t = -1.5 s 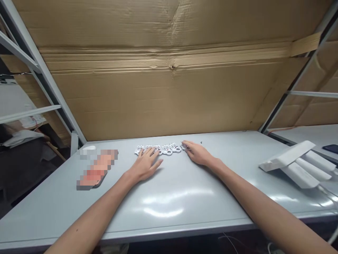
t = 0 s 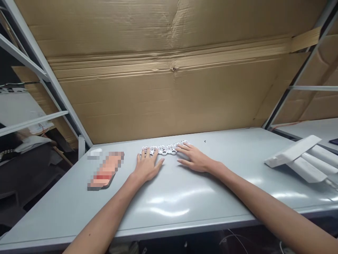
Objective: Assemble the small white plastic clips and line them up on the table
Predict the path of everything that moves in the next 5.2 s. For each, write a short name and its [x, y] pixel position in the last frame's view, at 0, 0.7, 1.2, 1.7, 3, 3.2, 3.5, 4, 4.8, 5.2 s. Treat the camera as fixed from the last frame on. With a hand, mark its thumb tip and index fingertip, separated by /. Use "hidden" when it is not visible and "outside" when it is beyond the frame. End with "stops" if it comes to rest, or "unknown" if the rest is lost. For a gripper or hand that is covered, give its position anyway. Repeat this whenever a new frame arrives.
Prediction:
left hand: [163, 159]/[157, 150] [166, 161]/[161, 152] [168, 162]/[164, 152] [168, 161]/[166, 151] [168, 163]/[164, 153] stops
right hand: [178, 161]/[174, 150] [177, 164]/[173, 152] [177, 164]/[173, 152] [180, 161]/[176, 152] [182, 158]/[178, 152] [180, 164]/[175, 152] [177, 165]/[174, 152] [180, 156]/[180, 146] [182, 156]/[180, 143] [178, 162]/[175, 151]

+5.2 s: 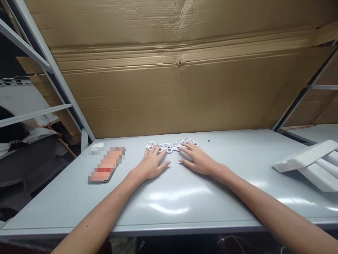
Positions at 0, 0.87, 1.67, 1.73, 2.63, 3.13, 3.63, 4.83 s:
white plastic ring clip: [150, 146] [147, 148] [172, 161] [174, 162] [175, 163] [175, 163] [175, 163] [150, 148]
tiny red plastic piece: hidden hidden hidden hidden [193, 137] [199, 141] [204, 144] [209, 151]
left hand: [170, 163]/[167, 152] [150, 150]/[149, 139] [174, 169]/[173, 158] [176, 169]/[174, 158] [178, 170]/[174, 161] [178, 170]/[175, 161] [176, 169]/[179, 156] [159, 153]/[160, 145]
right hand: [180, 160]/[177, 150] [179, 166]/[176, 160] [180, 161]/[175, 161] [180, 162]/[176, 162] [193, 135]/[191, 135] [194, 146]/[189, 139] [206, 144]/[199, 140] [211, 154]/[211, 156]

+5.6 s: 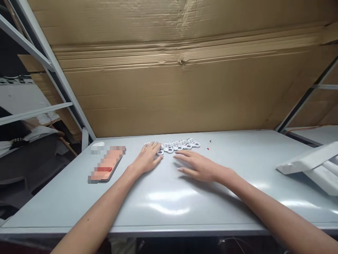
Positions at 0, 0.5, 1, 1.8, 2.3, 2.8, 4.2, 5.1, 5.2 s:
white plastic ring clip: [160, 150] [164, 158] [172, 162] [180, 163] [180, 163] [182, 165] [156, 147] stops
tiny red plastic piece: hidden hidden hidden hidden [190, 144] [190, 143] [205, 146] stops
left hand: [162, 157]/[163, 146] [167, 161]/[168, 150] [176, 171]/[171, 161] [179, 168]/[178, 161] [177, 168]/[178, 160] [187, 179]/[187, 157] [159, 150]/[159, 144] [172, 164]/[176, 159] [173, 164]/[177, 160]
right hand: [180, 170]/[174, 159] [178, 169]/[173, 162] [179, 163]/[174, 163] [182, 156]/[178, 159] [193, 146]/[191, 141] [193, 142]/[189, 141] [207, 146]/[204, 148] [186, 161]/[181, 159] [186, 161]/[182, 160]

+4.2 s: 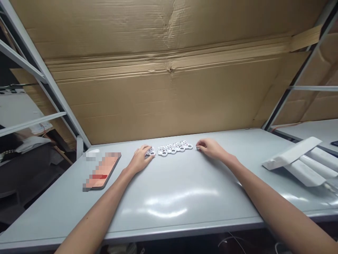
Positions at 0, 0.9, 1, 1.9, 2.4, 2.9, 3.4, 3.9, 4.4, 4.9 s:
white plastic ring clip: [163, 151] [162, 153] [163, 155] [170, 165] [171, 166] [171, 166] [171, 165] [172, 163] [169, 160] [165, 157]
left hand: [154, 154]/[154, 148] [166, 168]/[170, 162] [167, 167]/[171, 163] [175, 172]/[171, 166] [174, 172]/[171, 165] [174, 171]/[171, 164] [173, 172]/[171, 162] [172, 175]/[175, 166] [171, 173]/[173, 167] [166, 170]/[168, 159]
right hand: [199, 148]/[197, 150] [180, 163]/[175, 161] [180, 163]/[176, 162] [175, 166]/[172, 169] [176, 161]/[173, 165] [184, 143]/[181, 141] [183, 143]/[182, 143] [185, 144]/[183, 144] [191, 142]/[188, 143] [198, 148]/[196, 149]

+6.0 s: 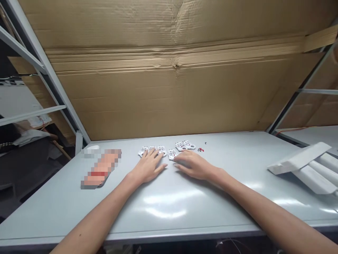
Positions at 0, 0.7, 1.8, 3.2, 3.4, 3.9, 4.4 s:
white plastic ring clip: [172, 154] [173, 158] [171, 167] [173, 166] [173, 166] [175, 166] [173, 159]
left hand: [166, 165]/[165, 155] [168, 167]/[169, 157] [173, 172]/[172, 163] [173, 171]/[173, 162] [172, 171]/[172, 161] [176, 173]/[175, 170] [171, 167]/[169, 155]
right hand: [175, 166]/[171, 165] [177, 159]/[174, 159] [176, 165]/[173, 168] [192, 145]/[187, 137] [203, 138]/[197, 132] [201, 145]/[198, 147] [179, 164]/[173, 164]

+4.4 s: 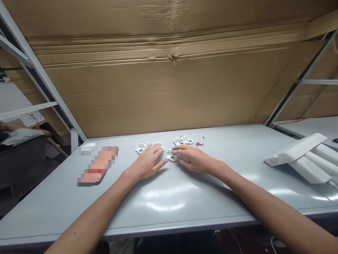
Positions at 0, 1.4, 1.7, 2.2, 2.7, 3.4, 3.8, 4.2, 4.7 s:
white plastic ring clip: [171, 155] [167, 145] stops
white plastic ring clip: [178, 141] [178, 141] [178, 143] [179, 144] [172, 157] [171, 161] stops
left hand: [168, 163]/[166, 151] [165, 161]/[163, 152] [164, 161]/[163, 151] [164, 161]/[162, 152] [165, 164]/[164, 151] [170, 167]/[171, 157] stops
right hand: [177, 159]/[171, 159] [174, 156]/[172, 150] [178, 155]/[177, 156] [182, 150]/[176, 144] [175, 164]/[168, 151] [175, 160]/[171, 164] [175, 157]/[172, 160] [177, 146]/[173, 146] [185, 144]/[181, 140]

